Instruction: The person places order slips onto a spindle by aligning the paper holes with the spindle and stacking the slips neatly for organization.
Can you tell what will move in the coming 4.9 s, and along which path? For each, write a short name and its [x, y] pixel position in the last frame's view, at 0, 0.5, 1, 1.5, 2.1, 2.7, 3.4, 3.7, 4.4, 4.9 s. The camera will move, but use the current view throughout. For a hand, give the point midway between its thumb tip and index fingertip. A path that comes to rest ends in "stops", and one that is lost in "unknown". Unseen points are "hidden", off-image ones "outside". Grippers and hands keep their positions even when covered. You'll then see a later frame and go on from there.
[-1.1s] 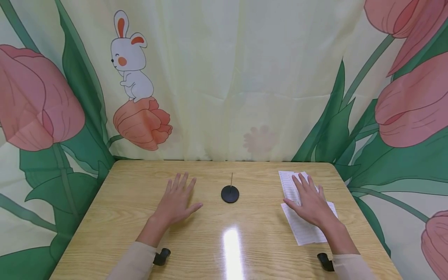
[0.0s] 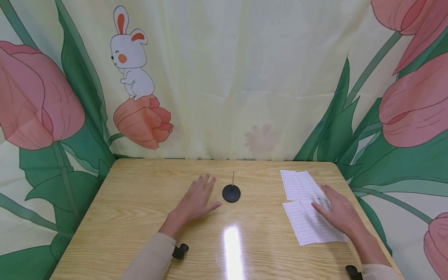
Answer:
white printed order slip: [331, 226] [331, 226] [331, 226] [331, 219] [330, 218] [332, 219] [337, 210] [336, 205] [317, 194] [304, 188]
left hand: [220, 191] [226, 190] [232, 189] [234, 190] [235, 192] [235, 192] [236, 192] [235, 192] [232, 185] [231, 174]
right hand: [320, 196] [335, 204] [342, 210] [340, 219] [341, 219] [342, 216] [352, 206] [350, 200] [327, 186] [315, 180]

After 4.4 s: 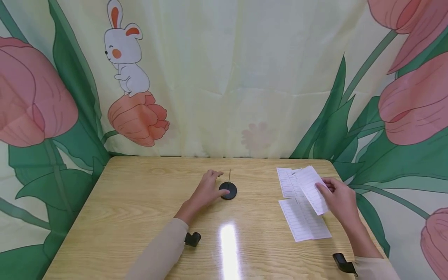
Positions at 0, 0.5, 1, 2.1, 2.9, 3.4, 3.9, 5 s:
white printed order slip: [314, 191] [300, 185] [284, 179] [256, 174] [249, 173] [248, 174] stops
left hand: [228, 182] [227, 172] [231, 165] [240, 162] [233, 164] stops
right hand: [322, 184] [311, 178] [292, 172] [261, 165] [254, 167] [253, 169] stops

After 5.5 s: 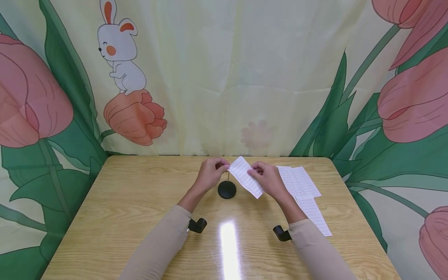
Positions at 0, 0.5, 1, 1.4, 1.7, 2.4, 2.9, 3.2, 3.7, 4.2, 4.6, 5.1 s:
white printed order slip: [246, 177] [246, 181] [245, 188] [244, 193] [243, 195] [242, 200] stops
left hand: [232, 167] [231, 170] [231, 175] [230, 179] [230, 182] [229, 185] [229, 185] [228, 184] [229, 188] stops
right hand: [251, 172] [251, 175] [249, 183] [248, 189] [248, 191] [247, 195] [256, 195] [268, 193] [290, 195] [313, 204] [322, 217] [322, 218]

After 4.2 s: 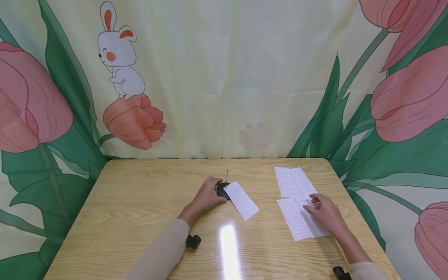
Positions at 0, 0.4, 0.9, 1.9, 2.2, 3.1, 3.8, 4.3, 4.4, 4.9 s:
white printed order slip: [311, 217] [311, 217] [311, 216] [317, 212] [317, 207] [299, 185] [277, 176] [263, 174] [262, 173] [257, 173]
left hand: [227, 191] [227, 191] [228, 191] [228, 190] [228, 190] [225, 179] [234, 167] [243, 163] [243, 163] [238, 163]
right hand: [311, 204] [320, 216] [320, 218] [328, 206] [327, 201] [307, 183] [286, 173] [273, 170] [271, 170] [264, 169]

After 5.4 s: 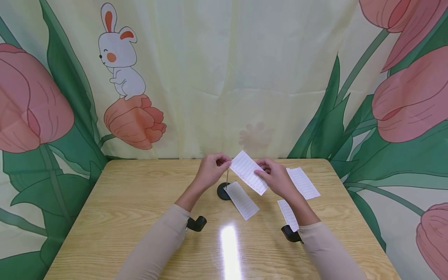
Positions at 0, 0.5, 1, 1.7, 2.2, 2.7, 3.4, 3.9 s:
white printed order slip: [250, 173] [247, 174] [247, 174] [247, 176] [246, 176] [246, 178] [245, 185] [243, 190]
left hand: [233, 164] [231, 165] [230, 167] [230, 167] [230, 167] [229, 170] [230, 173] [229, 178]
right hand: [258, 169] [254, 171] [253, 171] [253, 173] [252, 173] [252, 175] [251, 182] [250, 188]

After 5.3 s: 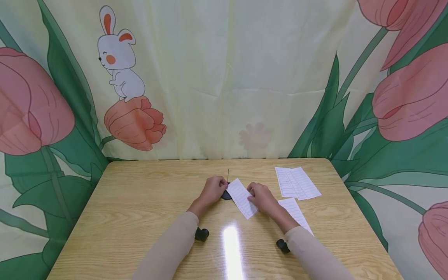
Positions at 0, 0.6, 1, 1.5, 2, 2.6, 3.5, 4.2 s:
right hand: [250, 195] [259, 195] [277, 195] [294, 203] [304, 217] [307, 220] [306, 216] [307, 202]

